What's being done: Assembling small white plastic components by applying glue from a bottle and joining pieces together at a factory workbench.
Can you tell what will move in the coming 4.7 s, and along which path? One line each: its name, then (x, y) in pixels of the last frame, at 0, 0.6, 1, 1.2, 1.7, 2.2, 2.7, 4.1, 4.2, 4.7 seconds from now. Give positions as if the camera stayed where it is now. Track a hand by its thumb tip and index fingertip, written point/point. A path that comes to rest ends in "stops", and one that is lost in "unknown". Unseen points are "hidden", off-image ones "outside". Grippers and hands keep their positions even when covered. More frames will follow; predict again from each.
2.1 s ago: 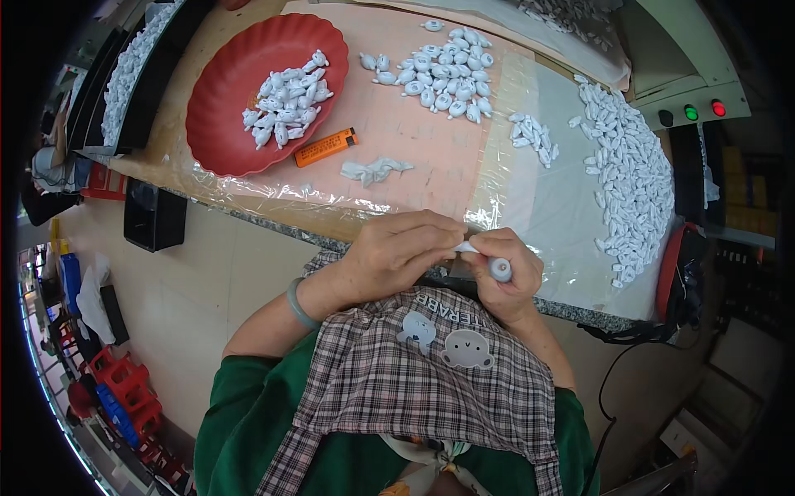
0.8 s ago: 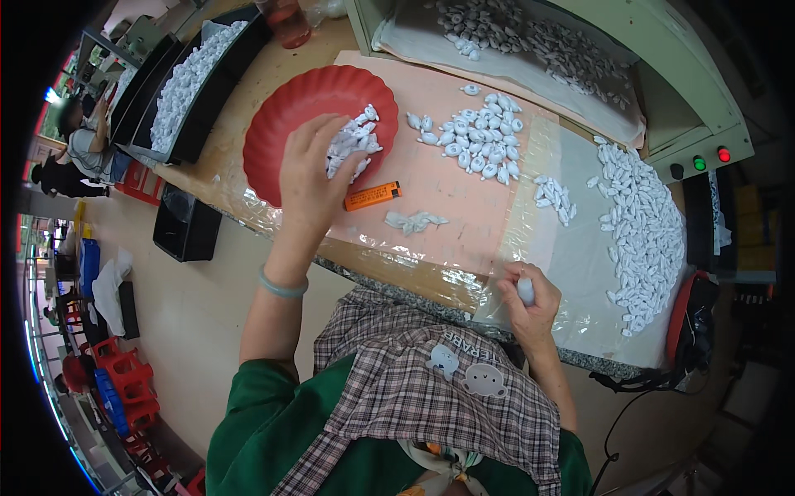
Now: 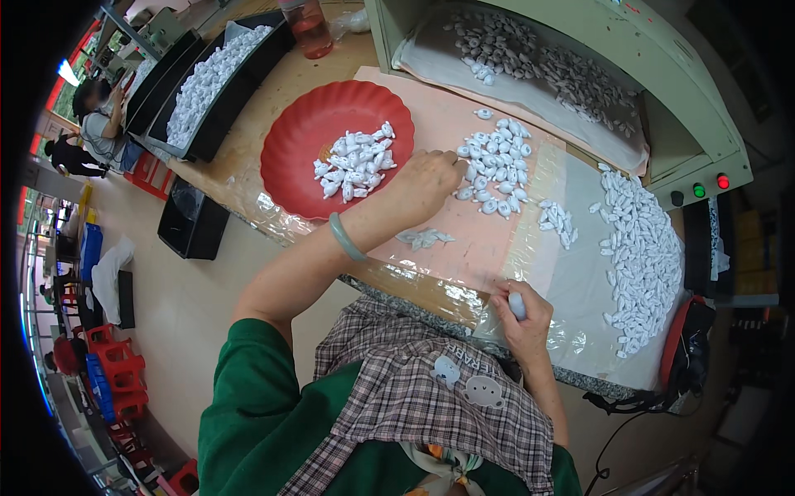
small glue bottle: (517, 304) (511, 285) (502, 233) (510, 230) (535, 260) (551, 254) (548, 259) (533, 297) stops
white oval plastic body: (446, 185) (459, 224) (460, 262) (459, 260) (467, 265) (467, 266) (468, 269) (463, 282) stops
left hand: (443, 179)/(456, 168) (451, 225)/(469, 215) (453, 260)/(471, 250) (452, 260)/(469, 248) (459, 272)/(475, 256) (459, 275)/(475, 259) (459, 276)/(476, 260) (451, 284)/(472, 270) stops
right hand: (496, 296)/(504, 285) (489, 285)/(496, 269) (486, 239)/(489, 210) (496, 234)/(500, 208) (533, 258)/(537, 241) (551, 255)/(555, 235) (568, 252)/(554, 237) (548, 302)/(552, 272) stops

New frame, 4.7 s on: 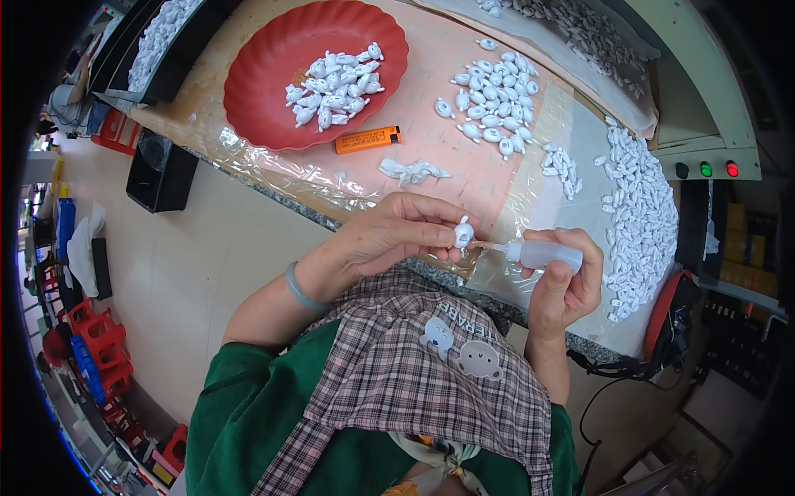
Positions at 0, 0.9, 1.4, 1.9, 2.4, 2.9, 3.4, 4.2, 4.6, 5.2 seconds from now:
small glue bottle: (543, 254) (538, 265) (543, 256) (582, 206) (560, 170) (564, 174) (543, 221) (522, 240) (522, 246) (512, 256)
white oval plastic body: (463, 233) (459, 229) (461, 225) (453, 223) (450, 224) (451, 224) (456, 223) (461, 226) (462, 227) (462, 241)
small slender white plastic part: hidden hidden hidden hidden hidden (547, 166) (514, 219) (489, 231) (486, 239) (476, 247)
left hand: (451, 232)/(471, 220) (453, 231)/(465, 224) (454, 228)/(466, 218) (446, 226)/(456, 213) (442, 226)/(455, 212) (445, 227)/(455, 216) (449, 226)/(461, 214) (454, 229)/(467, 218) (456, 231)/(466, 221) (457, 249)/(464, 234)
right hand: (561, 261)/(562, 229) (542, 279)/(559, 246) (547, 268)/(561, 236) (573, 206)/(581, 196) (548, 166)/(562, 159) (553, 171)/(559, 159) (519, 221)/(519, 211) (489, 240)/(490, 222) (487, 244)/(490, 231) (476, 252)/(485, 243)

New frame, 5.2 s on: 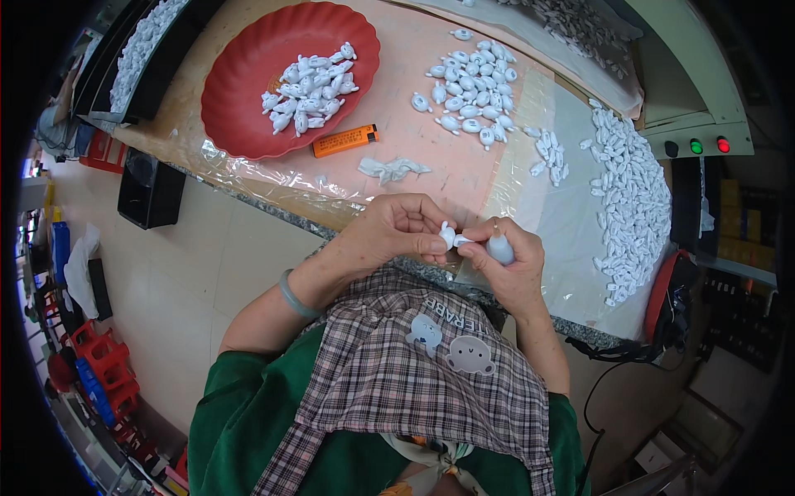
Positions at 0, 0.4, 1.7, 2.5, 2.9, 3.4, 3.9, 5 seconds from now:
small glue bottle: (499, 248) (500, 286) (489, 302) (502, 262) (522, 249) (523, 252) hidden (512, 253)
white oval plastic body: (447, 236) (447, 270) (442, 282) (453, 248) (447, 239) (330, 104) (354, 127) hidden
small slender white plastic part: (462, 241) (458, 275) (452, 287) (467, 252) (462, 233) (352, 99) (377, 126) hidden
left hand: (443, 245)/(449, 229) (439, 280)/(449, 262) (432, 294)/(444, 276) (449, 256)/(464, 236) (438, 227)/(460, 224) (335, 122)/(335, 89) (355, 137)/(357, 106) (415, 120)/(425, 109)
right hand: (462, 246)/(471, 236) (452, 285)/(468, 273) (444, 297)/(460, 286) (466, 256)/(473, 246) (493, 241)/(493, 229) (494, 241)/(495, 235) unknown

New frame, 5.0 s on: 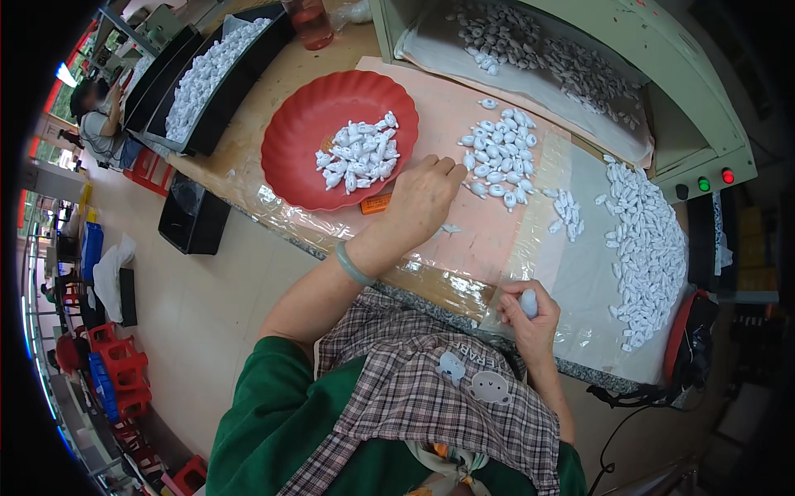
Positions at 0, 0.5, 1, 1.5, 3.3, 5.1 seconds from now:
small glue bottle: (529, 303) (532, 289) (557, 291) (559, 299) (550, 310) (580, 258)
white oval plastic body: hidden (485, 245) (486, 267) (483, 275) (481, 291) (472, 279)
left hand: (447, 185)/(456, 175) (478, 251)/(495, 235) (477, 268)/(493, 256) (472, 275)/(490, 265) (472, 290)/(490, 282) (465, 278)/(483, 268)
right hand: (503, 294)/(506, 290) (525, 287)/(529, 269) (543, 293)/(556, 271) (567, 304)/(576, 268) (552, 324)/(569, 287) (568, 260)/(578, 246)

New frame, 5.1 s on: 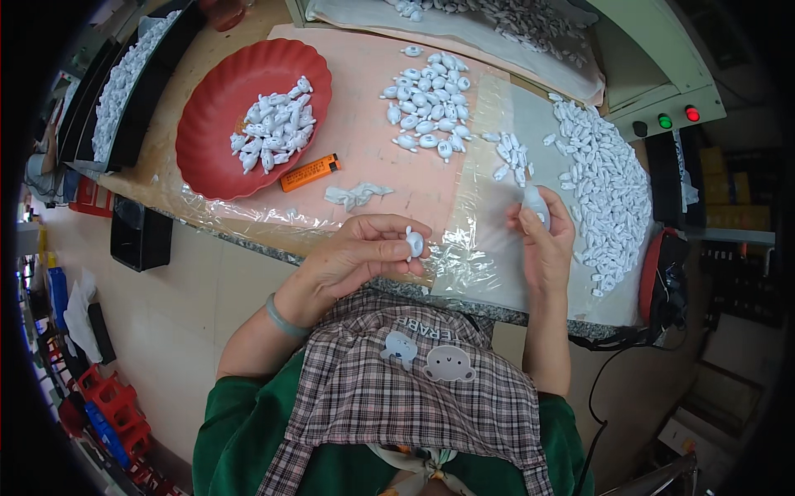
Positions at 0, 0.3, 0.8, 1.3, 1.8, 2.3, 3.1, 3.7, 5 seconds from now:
small glue bottle: (535, 205) (525, 186) (520, 197) (476, 247) (472, 269) (468, 274) (463, 291) (468, 274) (472, 262)
white oval plastic body: (414, 243) (415, 240) (415, 235) (423, 243) (424, 258) (423, 266) (422, 283) (426, 263) (413, 238)
small slender white plastic part: hidden hidden (487, 195) (441, 244) (440, 261) (438, 268) (436, 285) (440, 269) (429, 241)
left hand: (406, 244)/(425, 229) (404, 242)/(425, 226) (407, 243)/(425, 224) (420, 255)/(431, 234) (421, 272)/(435, 245) (420, 277)/(432, 255) (420, 298)/(431, 275) (423, 277)/(432, 257) (401, 245)/(412, 219)
right hand: (522, 208)/(532, 192) (510, 184)/(520, 167) (490, 197)/(495, 189) (443, 250)/(447, 243) (437, 266)/(445, 258) (432, 274)/(444, 263) (430, 287)/(440, 283) (436, 273)/(440, 268) (443, 256)/(447, 241)

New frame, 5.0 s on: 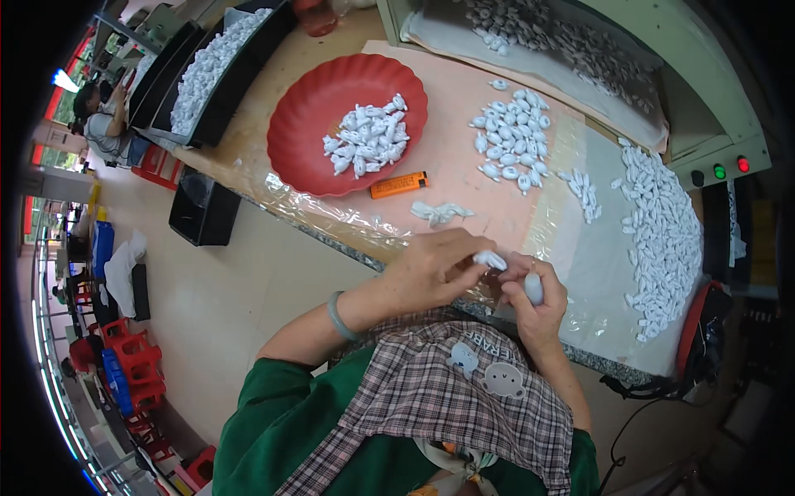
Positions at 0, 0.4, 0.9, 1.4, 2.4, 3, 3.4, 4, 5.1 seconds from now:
small glue bottle: (533, 288) (542, 285) (542, 288) (553, 277) (580, 280) (570, 289) (566, 290) (566, 294) (611, 253)
white oval plastic body: (489, 171) (489, 171) (497, 208) (503, 249) (497, 261) (498, 263) (499, 265) (498, 271) (490, 257)
left hand: (472, 263)/(486, 240) (418, 163)/(429, 131) (483, 178)/(489, 166) (499, 257)/(516, 240) (487, 259)/(506, 249) (489, 262)/(507, 252) (490, 262)/(508, 254) (489, 267)/(505, 262) (480, 258)/(491, 246)
right hand: (507, 279)/(513, 266) (519, 277)/(523, 264) (519, 279)/(522, 267) (549, 275)/(557, 256) (563, 286)/(590, 257) (574, 299)/(591, 260) (568, 298)/(586, 263) (566, 306)/(586, 271) (601, 253)/(613, 238)

